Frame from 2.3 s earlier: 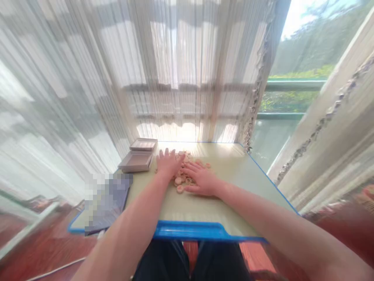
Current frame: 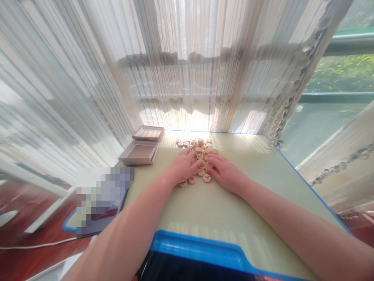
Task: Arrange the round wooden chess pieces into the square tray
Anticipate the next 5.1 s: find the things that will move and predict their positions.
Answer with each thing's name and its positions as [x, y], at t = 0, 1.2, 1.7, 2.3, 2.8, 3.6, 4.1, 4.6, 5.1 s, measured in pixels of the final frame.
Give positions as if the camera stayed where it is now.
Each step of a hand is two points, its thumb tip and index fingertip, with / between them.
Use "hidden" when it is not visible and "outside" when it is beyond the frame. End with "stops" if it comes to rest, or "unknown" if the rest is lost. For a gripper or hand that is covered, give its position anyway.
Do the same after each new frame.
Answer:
left hand: [202, 161]/[198, 153] [185, 186]/[186, 159] [187, 186]/[187, 167] [187, 175]/[185, 171] [201, 175]/[197, 169] [199, 168]/[199, 168] [206, 162]/[209, 163] [190, 152]/[189, 151] [195, 154]/[195, 158]
right hand: [207, 168]/[204, 161] [210, 164]/[206, 162] [209, 167]/[205, 161] [206, 172]/[203, 161] [206, 172]/[203, 164] [210, 173]/[205, 167] [209, 168]/[207, 162] [212, 173]/[211, 171] [215, 168]/[211, 165]

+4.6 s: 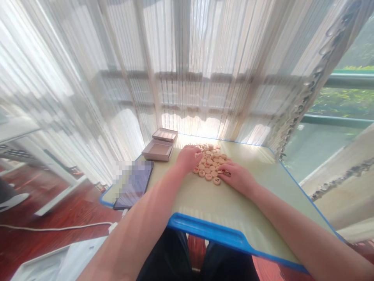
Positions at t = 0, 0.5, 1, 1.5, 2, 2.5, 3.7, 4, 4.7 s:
square cardboard tray: [158, 150] [158, 150] [158, 150] [158, 150] [158, 150] [157, 150] [217, 191] [237, 182] [224, 197]
left hand: [202, 154]/[201, 153] [207, 157]/[206, 160] [204, 155]/[204, 160] [157, 138]/[162, 142] [138, 145]/[140, 143] [150, 149]/[149, 148] [210, 169]/[217, 169] [223, 159]/[223, 168] [209, 156]/[205, 166]
right hand: [221, 174]/[219, 172] [224, 169]/[220, 167] [226, 165]/[224, 165] [165, 161]/[160, 158] unknown

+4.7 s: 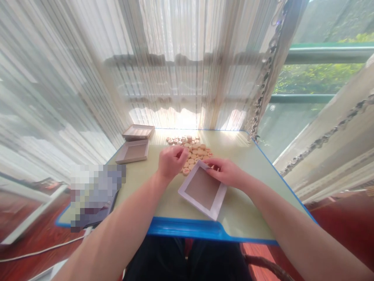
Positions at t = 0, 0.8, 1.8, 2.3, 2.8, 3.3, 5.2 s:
square cardboard tray: [203, 189] [213, 202] [211, 194] [208, 187] [202, 192] [205, 195] [202, 194]
left hand: [184, 149]/[181, 160] [189, 154]/[186, 155] [204, 175]/[195, 171] [192, 167]/[193, 168] [193, 168]/[194, 171] [192, 173]/[191, 174] [198, 174]/[197, 174]
right hand: [209, 171]/[200, 165] [208, 169]/[205, 171] [218, 151]/[220, 155] [219, 156]/[215, 156] [217, 166]/[209, 166] [210, 166]/[213, 164] [218, 166]/[213, 162]

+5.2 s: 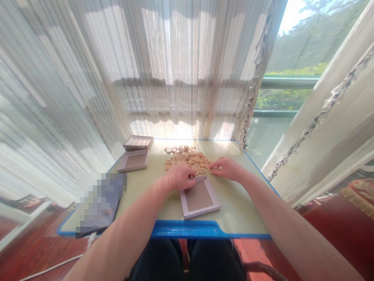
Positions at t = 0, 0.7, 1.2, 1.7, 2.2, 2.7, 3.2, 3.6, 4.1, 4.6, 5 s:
left hand: [194, 180]/[193, 180] [193, 168]/[193, 169] [193, 169]/[192, 170] [187, 162]/[189, 158] [175, 157]/[179, 156] [183, 163]/[183, 162] [185, 161]/[183, 164] [181, 159]/[180, 163] [184, 160]/[184, 164] [181, 161]/[185, 164] [184, 167]/[187, 167]
right hand: [212, 171]/[208, 168] [210, 166]/[212, 166] [214, 168]/[213, 168] [213, 169]/[212, 169] [214, 167]/[213, 166] [213, 160]/[211, 158] [212, 164]/[211, 163] stops

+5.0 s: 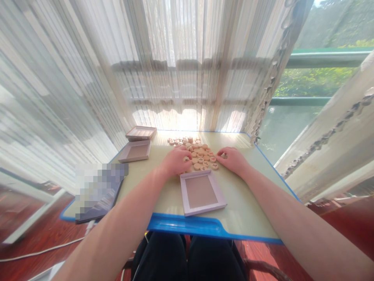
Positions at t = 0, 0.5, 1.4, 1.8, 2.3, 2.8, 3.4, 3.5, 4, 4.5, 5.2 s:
left hand: [188, 160]/[191, 160] [192, 171]/[190, 169] [191, 158]/[190, 163] [194, 154]/[194, 154] [195, 155]/[195, 152] [182, 152]/[189, 149] [180, 156]/[183, 154] [181, 155]/[182, 154] [182, 154]/[182, 152] [174, 149]/[180, 145] [170, 159]/[168, 155]
right hand: [217, 157]/[218, 158] [221, 154]/[217, 152] [210, 161]/[206, 161] [209, 160]/[206, 161] [209, 162]/[207, 162] [212, 155]/[207, 155] [204, 160]/[204, 163] [205, 161]/[205, 164] [210, 158]/[205, 159] [211, 158]/[207, 159] [207, 160]/[205, 161]

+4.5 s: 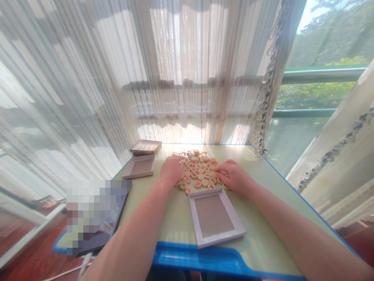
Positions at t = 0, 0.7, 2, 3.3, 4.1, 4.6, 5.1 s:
square cardboard tray: [215, 216] [215, 216] [215, 216] [215, 216] [215, 216] [204, 211] [204, 210]
round wooden chess piece: hidden hidden hidden hidden hidden [220, 173] [211, 193]
left hand: [179, 163]/[184, 159] [175, 174]/[172, 169] [175, 176]/[177, 173] [175, 170]/[180, 167] [206, 191]/[203, 186] [197, 189]/[197, 190] [200, 188]/[197, 190]
right hand: [219, 172]/[214, 173] [215, 174]/[213, 176] [223, 171]/[216, 170] [221, 172]/[214, 174] [215, 176]/[216, 176] [219, 176]/[217, 173] [215, 195]/[207, 191]

